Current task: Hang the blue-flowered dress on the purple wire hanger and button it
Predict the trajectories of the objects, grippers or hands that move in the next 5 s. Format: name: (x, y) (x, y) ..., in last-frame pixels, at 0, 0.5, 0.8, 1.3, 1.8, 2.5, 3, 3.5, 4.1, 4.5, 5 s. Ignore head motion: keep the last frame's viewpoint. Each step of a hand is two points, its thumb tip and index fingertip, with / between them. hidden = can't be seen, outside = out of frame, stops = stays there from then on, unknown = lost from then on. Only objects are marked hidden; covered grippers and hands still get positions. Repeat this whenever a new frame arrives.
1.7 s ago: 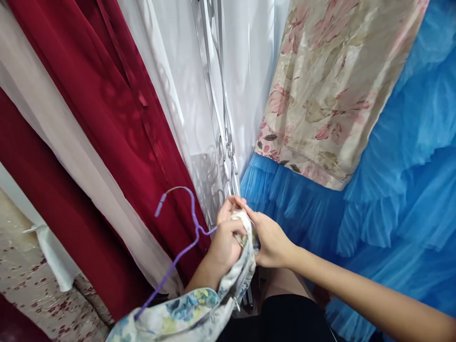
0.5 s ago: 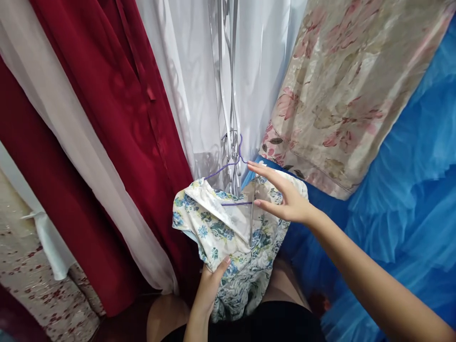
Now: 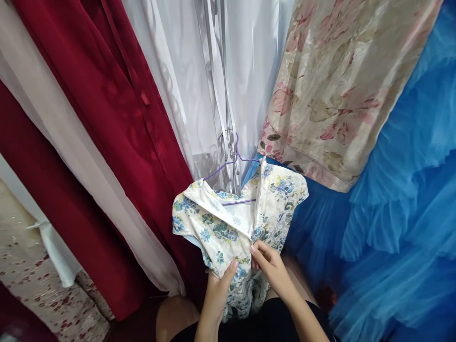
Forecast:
left hand: (234, 260)/(228, 244) (233, 263)/(217, 252) (255, 270)/(252, 265) (255, 274)/(252, 266) (249, 271)/(247, 263) (247, 271)/(242, 263) (246, 271)/(247, 268) (245, 271)/(246, 271) (248, 271)/(248, 276) (258, 274)/(260, 280) (252, 246)/(259, 241)
right hand: (249, 249)/(254, 263) (252, 263)/(262, 278) (254, 272)/(264, 288) (256, 258)/(256, 264) (249, 266)/(248, 255) (248, 261)/(250, 266) (250, 260)/(252, 269) (249, 258)/(249, 264) (248, 229)/(248, 234) (242, 181)/(241, 184) (248, 173)/(245, 175)

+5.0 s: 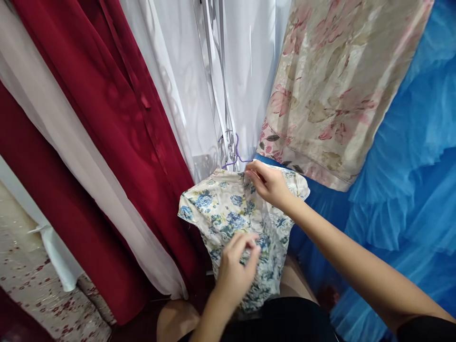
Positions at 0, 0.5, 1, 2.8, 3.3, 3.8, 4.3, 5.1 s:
blue-flowered white dress: (244, 226) (250, 230) (243, 226) (279, 307) (280, 307) (260, 306) (231, 254) (232, 246)
left hand: (255, 246)/(261, 240) (244, 172)/(247, 178) (213, 159)/(215, 165) (273, 280)/(285, 271) (265, 275)/(264, 301) unknown
right hand: (249, 174)/(246, 176) (253, 179)/(247, 178) (249, 221)/(244, 221) unknown

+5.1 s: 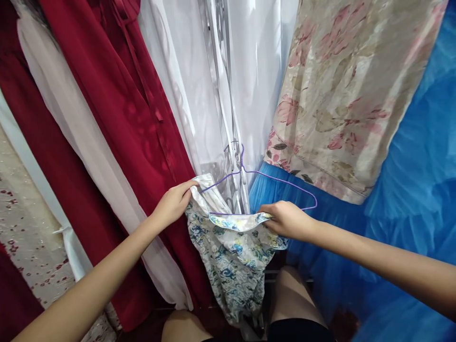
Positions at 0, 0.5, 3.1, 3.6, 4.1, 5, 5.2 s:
blue-flowered white dress: (237, 256) (249, 250) hidden hidden (229, 247) (239, 248) (238, 246)
purple wire hanger: (248, 186) (248, 186) hidden hidden (233, 179) stops
left hand: (192, 190)/(202, 184) (214, 190)/(218, 189) unknown
right hand: (268, 221)/(263, 223) (296, 201)/(291, 176) outside/(273, 341) outside (261, 270)/(262, 280) (264, 260)/(267, 274) (270, 261)/(272, 275)

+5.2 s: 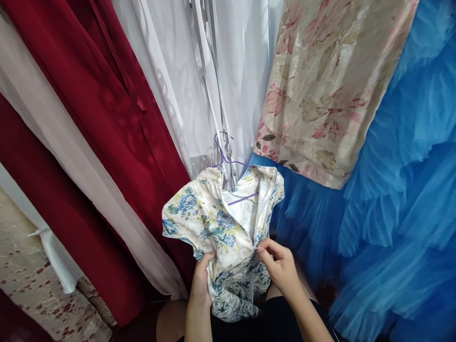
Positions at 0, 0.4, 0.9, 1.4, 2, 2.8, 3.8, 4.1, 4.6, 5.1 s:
blue-flowered white dress: (229, 236) (227, 238) (227, 229) (229, 229) (224, 229) (224, 230) (224, 226) stops
left hand: (217, 250)/(219, 241) (187, 252)/(173, 254) (241, 259)/(241, 254) (243, 261)/(242, 265) (235, 264)/(235, 266) (235, 272)/(234, 273) (237, 279)/(235, 280) (239, 272)/(237, 274) (243, 273)/(243, 275) (235, 246)/(235, 241)
right hand: (260, 247)/(262, 258) (252, 252)/(256, 266) (245, 254)/(246, 268) (248, 247)/(248, 258) (239, 228)/(242, 238) (234, 205)/(234, 210) (236, 172)/(237, 178) (240, 178)/(242, 183) (229, 185)/(231, 195) (232, 186)/(234, 195)

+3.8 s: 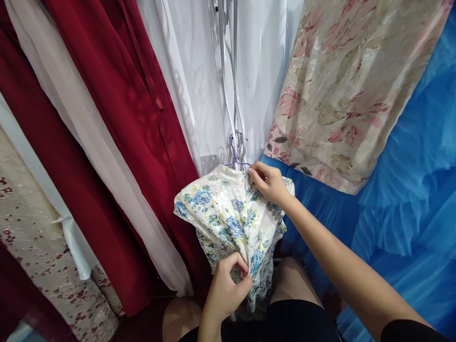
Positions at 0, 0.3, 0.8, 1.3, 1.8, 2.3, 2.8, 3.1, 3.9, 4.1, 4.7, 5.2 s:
blue-flowered white dress: (237, 223) (238, 223) (237, 224) (236, 221) (246, 228) (247, 220) (254, 239) (262, 261) (277, 300) (295, 265) (257, 233) (250, 215)
left hand: (248, 276)/(247, 277) (250, 270)/(248, 272) (254, 271)/(254, 273) (248, 244)/(247, 239) (246, 183)/(250, 184) (179, 181)/(181, 182) unknown
right hand: (251, 171)/(251, 177) (255, 177)/(257, 183) (243, 183)/(244, 194) (247, 185)/(248, 193) (250, 183)/(254, 193) (247, 212)/(251, 218) (271, 233)/(270, 242) (284, 235)/(285, 242) (276, 287)/(279, 285) (306, 233)/(309, 237) (262, 173)/(262, 173) (264, 169)/(261, 169)

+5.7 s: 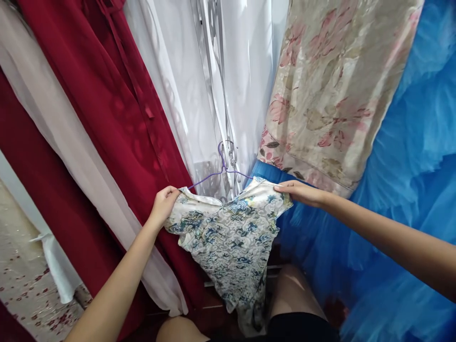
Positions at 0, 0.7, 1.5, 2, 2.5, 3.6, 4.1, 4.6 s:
blue-flowered white dress: (232, 237) (224, 295) (183, 304) (248, 230) (238, 241) (241, 246) (247, 237) (246, 235)
purple wire hanger: (224, 181) (177, 240) (192, 236) (255, 162) (236, 181) (239, 181) stops
left hand: (182, 189)/(181, 194) (186, 208)/(186, 202) (227, 218)/(212, 203) (185, 221)/(202, 218) (205, 248)/(203, 243) (206, 261)/(204, 255) (225, 263)/(222, 259) (245, 268)/(231, 251)
right hand: (274, 188)/(273, 194) (285, 327)/(248, 299) (256, 246)/(260, 227) (299, 192)/(313, 182) (287, 206)/(285, 180) (255, 248)/(260, 259) (253, 251)/(258, 262) (249, 255)/(255, 266)

